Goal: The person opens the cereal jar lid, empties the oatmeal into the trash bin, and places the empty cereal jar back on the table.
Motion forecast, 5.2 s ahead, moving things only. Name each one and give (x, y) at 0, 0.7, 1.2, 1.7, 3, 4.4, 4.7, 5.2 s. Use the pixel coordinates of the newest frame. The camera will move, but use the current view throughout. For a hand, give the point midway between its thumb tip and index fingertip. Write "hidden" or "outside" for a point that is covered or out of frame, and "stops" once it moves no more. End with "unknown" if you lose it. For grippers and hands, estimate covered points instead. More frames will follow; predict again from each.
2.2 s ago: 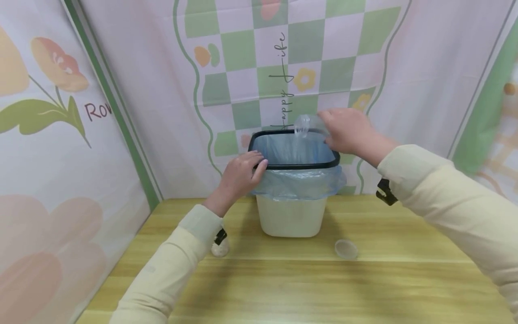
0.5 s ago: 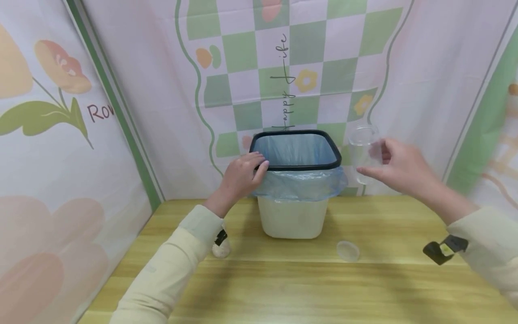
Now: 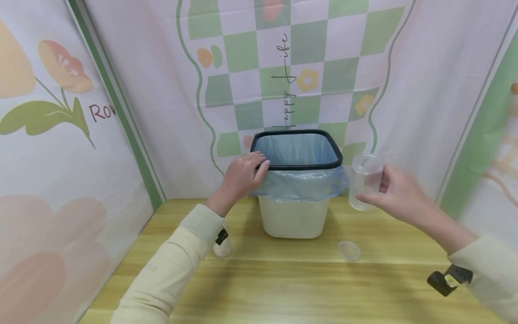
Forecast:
empty clear plastic jar: (365, 182) (343, 224) (327, 242) (318, 252) (311, 254) stops
left hand: (278, 161) (279, 161) (279, 162) (279, 162) (279, 162) (270, 157) (257, 163) (240, 180)
right hand: (371, 182) (349, 225) (335, 245) (326, 255) (320, 256) (321, 253) (324, 253) (328, 256)

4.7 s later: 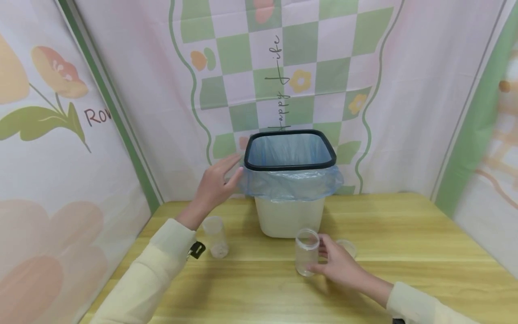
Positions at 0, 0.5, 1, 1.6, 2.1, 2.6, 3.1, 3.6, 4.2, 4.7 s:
clear jar with oatmeal: (216, 239) (216, 239) (216, 239) (216, 239) (217, 237) (217, 237) (217, 238) (216, 239) (228, 250) (241, 259)
round translucent jar lid: (213, 223) (213, 223) (213, 223) (213, 223) (213, 222) (212, 222) (212, 222) (213, 223) (228, 232) (244, 240)
left hand: (252, 163) (235, 181) (224, 198) (220, 219) (224, 227) (228, 231) (230, 235) (230, 236) (243, 246) (257, 256)
right hand: (319, 252) (324, 254) (329, 260) (330, 270) (324, 277) (318, 281) (314, 284) (311, 285) (306, 275) (298, 263)

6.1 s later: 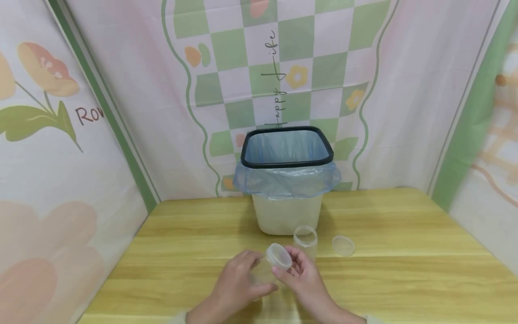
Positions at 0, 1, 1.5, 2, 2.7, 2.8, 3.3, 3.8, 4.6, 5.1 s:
clear jar with oatmeal: (265, 274) (268, 282) (267, 285) (269, 278) (269, 282) (269, 283) (268, 289) (269, 282) (271, 285) (268, 286)
round translucent jar lid: (279, 257) (285, 262) (284, 264) (284, 258) (285, 262) (285, 262) (285, 269) (283, 262) (285, 265) (282, 267)
left hand: (282, 273) (286, 281) (285, 281) (285, 275) (287, 281) (286, 280) (285, 288) (286, 280) stops
right hand: (288, 258) (292, 262) (293, 263) (294, 259) (292, 262) (292, 263) (293, 270) (294, 263) (292, 266) (291, 269)

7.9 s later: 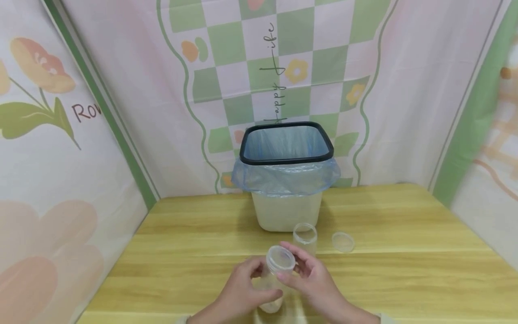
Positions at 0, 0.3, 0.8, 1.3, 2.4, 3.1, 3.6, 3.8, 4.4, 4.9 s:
round translucent jar lid: (281, 258) (281, 259) (289, 254) (310, 241) (351, 227) (355, 237) (361, 250) (363, 254) (359, 257) (355, 259)
right hand: (291, 257) (291, 258) (298, 253) (319, 242) (359, 226) (365, 238) (370, 251) (372, 255) (372, 260) (368, 262)

